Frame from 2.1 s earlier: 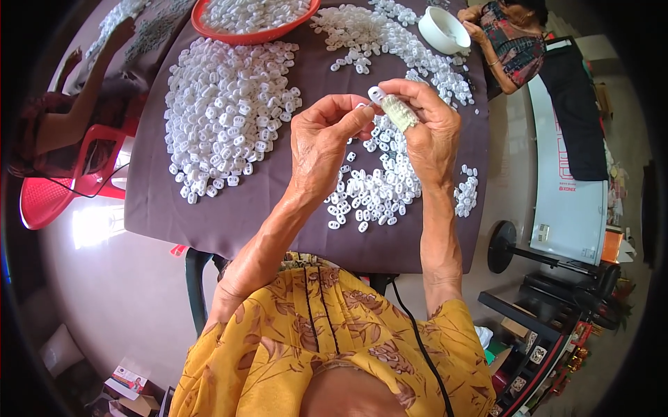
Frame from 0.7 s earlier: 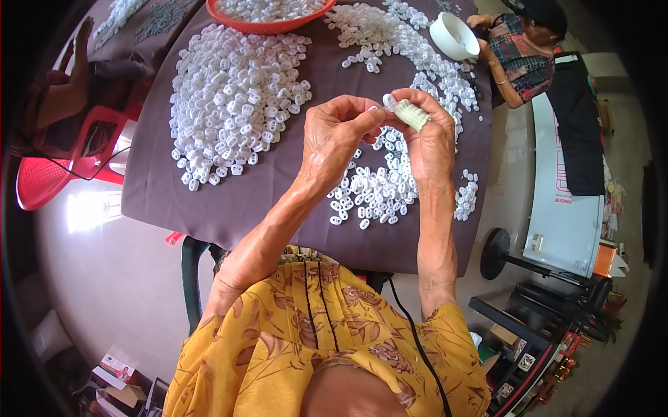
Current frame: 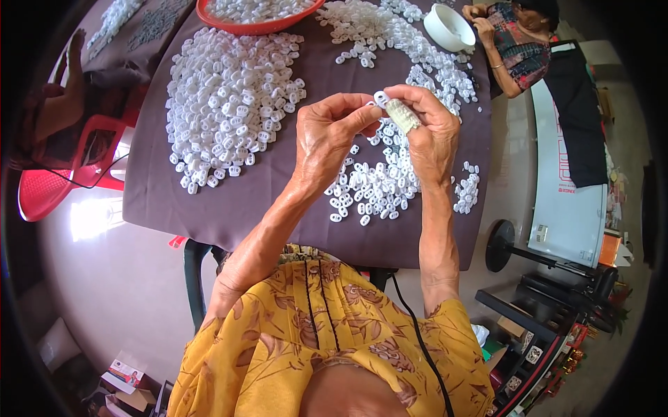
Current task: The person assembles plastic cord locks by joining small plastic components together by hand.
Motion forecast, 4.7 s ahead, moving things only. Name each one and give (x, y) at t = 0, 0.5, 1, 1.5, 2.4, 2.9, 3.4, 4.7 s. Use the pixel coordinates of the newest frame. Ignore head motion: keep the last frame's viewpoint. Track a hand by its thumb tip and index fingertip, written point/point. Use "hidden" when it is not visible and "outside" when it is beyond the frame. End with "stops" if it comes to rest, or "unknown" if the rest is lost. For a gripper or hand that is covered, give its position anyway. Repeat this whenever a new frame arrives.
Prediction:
white oval cord lock shell: (381, 98) (378, 105) (377, 110) (374, 113) (373, 109) hidden hidden hidden
left hand: (378, 109)/(378, 106) (379, 114)/(376, 104) (375, 114)/(374, 109) (372, 119)/(372, 112) (368, 105)/(373, 121) (371, 114)/(374, 125) (372, 116)/(375, 129) (378, 124)/(378, 135)
right hand: (395, 107)/(388, 92) (392, 114)/(385, 100) (394, 121)/(382, 105) (391, 122)/(380, 107) (383, 136)/(381, 108) (387, 140)/(381, 113) (389, 141)/(381, 118) (392, 146)/(388, 126)

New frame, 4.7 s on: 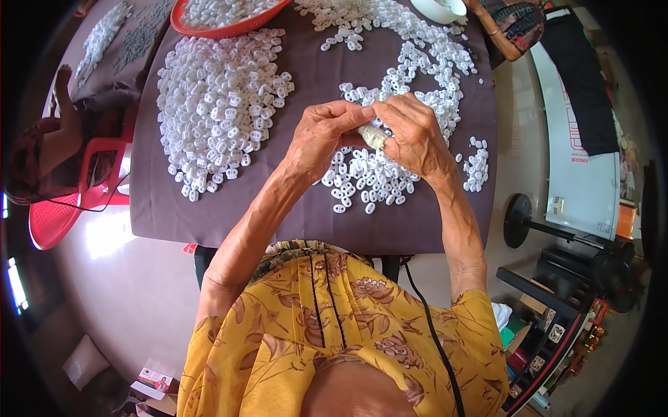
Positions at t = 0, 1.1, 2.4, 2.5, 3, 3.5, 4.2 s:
left hand: (367, 108)/(370, 120) (366, 121)/(371, 128) (194, 108)/(190, 104) (197, 111)/(193, 106) (321, 134)/(319, 135) (321, 115)/(325, 115) (319, 118)/(319, 111)
right hand: (387, 129)/(378, 109) (385, 134)/(384, 128) (373, 133)/(363, 128) (371, 135)/(357, 129) (367, 137)/(369, 132) (352, 132)/(354, 128) (346, 115)/(349, 118)

